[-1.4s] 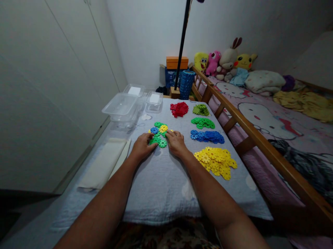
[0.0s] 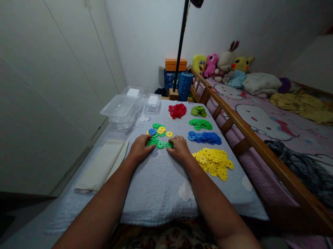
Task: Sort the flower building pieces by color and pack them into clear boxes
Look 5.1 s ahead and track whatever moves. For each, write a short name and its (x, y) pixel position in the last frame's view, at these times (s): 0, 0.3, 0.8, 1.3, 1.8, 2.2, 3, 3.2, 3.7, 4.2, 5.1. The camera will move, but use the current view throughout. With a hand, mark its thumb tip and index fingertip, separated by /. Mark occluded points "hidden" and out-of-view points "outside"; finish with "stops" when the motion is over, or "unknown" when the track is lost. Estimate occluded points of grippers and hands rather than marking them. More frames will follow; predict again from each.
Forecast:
green flower piece: (169, 145) (178, 138) (198, 122) hidden hidden hidden hidden hidden hidden hidden hidden
yellow flower piece: (170, 134) (170, 134) (170, 134) (170, 134) (170, 134) (168, 135) (183, 137) (195, 140) (205, 156) (205, 156) hidden
right hand: (168, 148)/(168, 143) (176, 141)/(176, 134) (200, 122)/(200, 121) (200, 121)/(198, 119) (174, 138)/(171, 134) (168, 139)/(166, 137) (183, 140)/(180, 134) (196, 143)/(193, 137) (204, 161)/(199, 154) (205, 162)/(199, 155) (166, 149)/(164, 144)

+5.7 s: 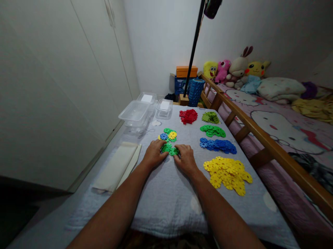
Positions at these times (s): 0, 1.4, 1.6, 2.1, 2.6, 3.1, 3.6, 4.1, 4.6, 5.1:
yellow flower piece: (173, 135) (173, 135) (173, 135) (173, 134) (181, 140) (223, 155) (231, 164) hidden hidden hidden
left hand: (167, 152)/(167, 144) (172, 152)/(170, 142) (171, 151)/(170, 142) (172, 152)/(164, 136) (172, 153)/(166, 136) (171, 152)/(165, 136) (170, 152)/(165, 136) (170, 151)/(164, 135) (170, 152)/(159, 132) (170, 152)/(159, 133)

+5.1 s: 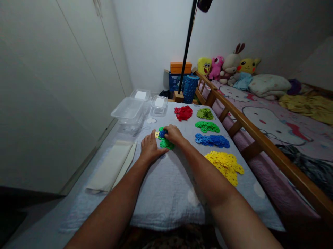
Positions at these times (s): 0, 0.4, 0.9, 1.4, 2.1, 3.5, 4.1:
blue flower piece: (163, 133) (183, 128) (217, 134) hidden hidden hidden hidden
green flower piece: (171, 146) (171, 146) (171, 146) (171, 146) (171, 146) (215, 125) hidden
left hand: (166, 149)/(154, 130) (165, 148)/(157, 131) (166, 149)/(160, 136) (166, 149)/(160, 136) (164, 147)/(161, 138) (162, 145)/(161, 139) (161, 144)/(160, 138)
right hand: (165, 135)/(163, 131) (186, 128)/(184, 125) (217, 135)/(217, 133) (214, 133)/(213, 133) (173, 147)/(173, 144) (210, 121)/(210, 121) (168, 134)/(167, 132)

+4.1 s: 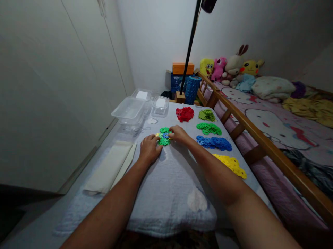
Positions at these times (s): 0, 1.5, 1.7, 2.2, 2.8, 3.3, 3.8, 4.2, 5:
blue flower piece: (166, 136) (219, 138) hidden hidden hidden hidden hidden hidden hidden
yellow flower piece: (171, 135) (171, 135) (171, 135) (173, 136) (178, 138) (216, 155) (220, 161) hidden hidden
green flower piece: hidden hidden hidden hidden hidden hidden hidden (166, 142) (173, 142)
right hand: (169, 135)/(168, 133) (219, 139)/(220, 138) (220, 138)/(219, 138) (174, 138)/(173, 136) (181, 137)/(180, 136) (216, 154)/(216, 153) (220, 159)/(217, 159) (181, 147)/(179, 145) (176, 144)/(174, 140)

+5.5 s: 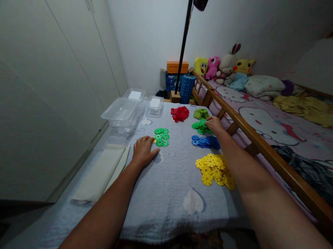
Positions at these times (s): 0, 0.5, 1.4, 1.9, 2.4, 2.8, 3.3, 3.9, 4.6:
green flower piece: (158, 131) (158, 131) (158, 131) (164, 129) (189, 123) (209, 124) hidden hidden hidden
right hand: (205, 124)/(204, 121) (210, 126)/(208, 125) (158, 132)/(160, 128) (166, 130)/(165, 127) (190, 124)/(190, 124) (210, 125)/(210, 124) (210, 123)/(208, 122) (164, 131)/(165, 128) (173, 130)/(172, 129)

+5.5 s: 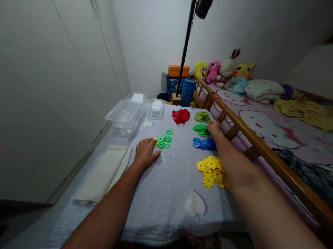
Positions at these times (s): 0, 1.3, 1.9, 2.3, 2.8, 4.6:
green flower piece: (169, 132) (177, 131) (208, 126) (211, 132) hidden hidden
green flower piece: hidden hidden hidden (169, 139) (169, 139) (208, 127)
right hand: (208, 126)/(206, 125) (180, 130)/(178, 129) (209, 126)/(209, 125) (208, 124)/(210, 126) (181, 132)/(179, 132) (210, 125)/(208, 125)

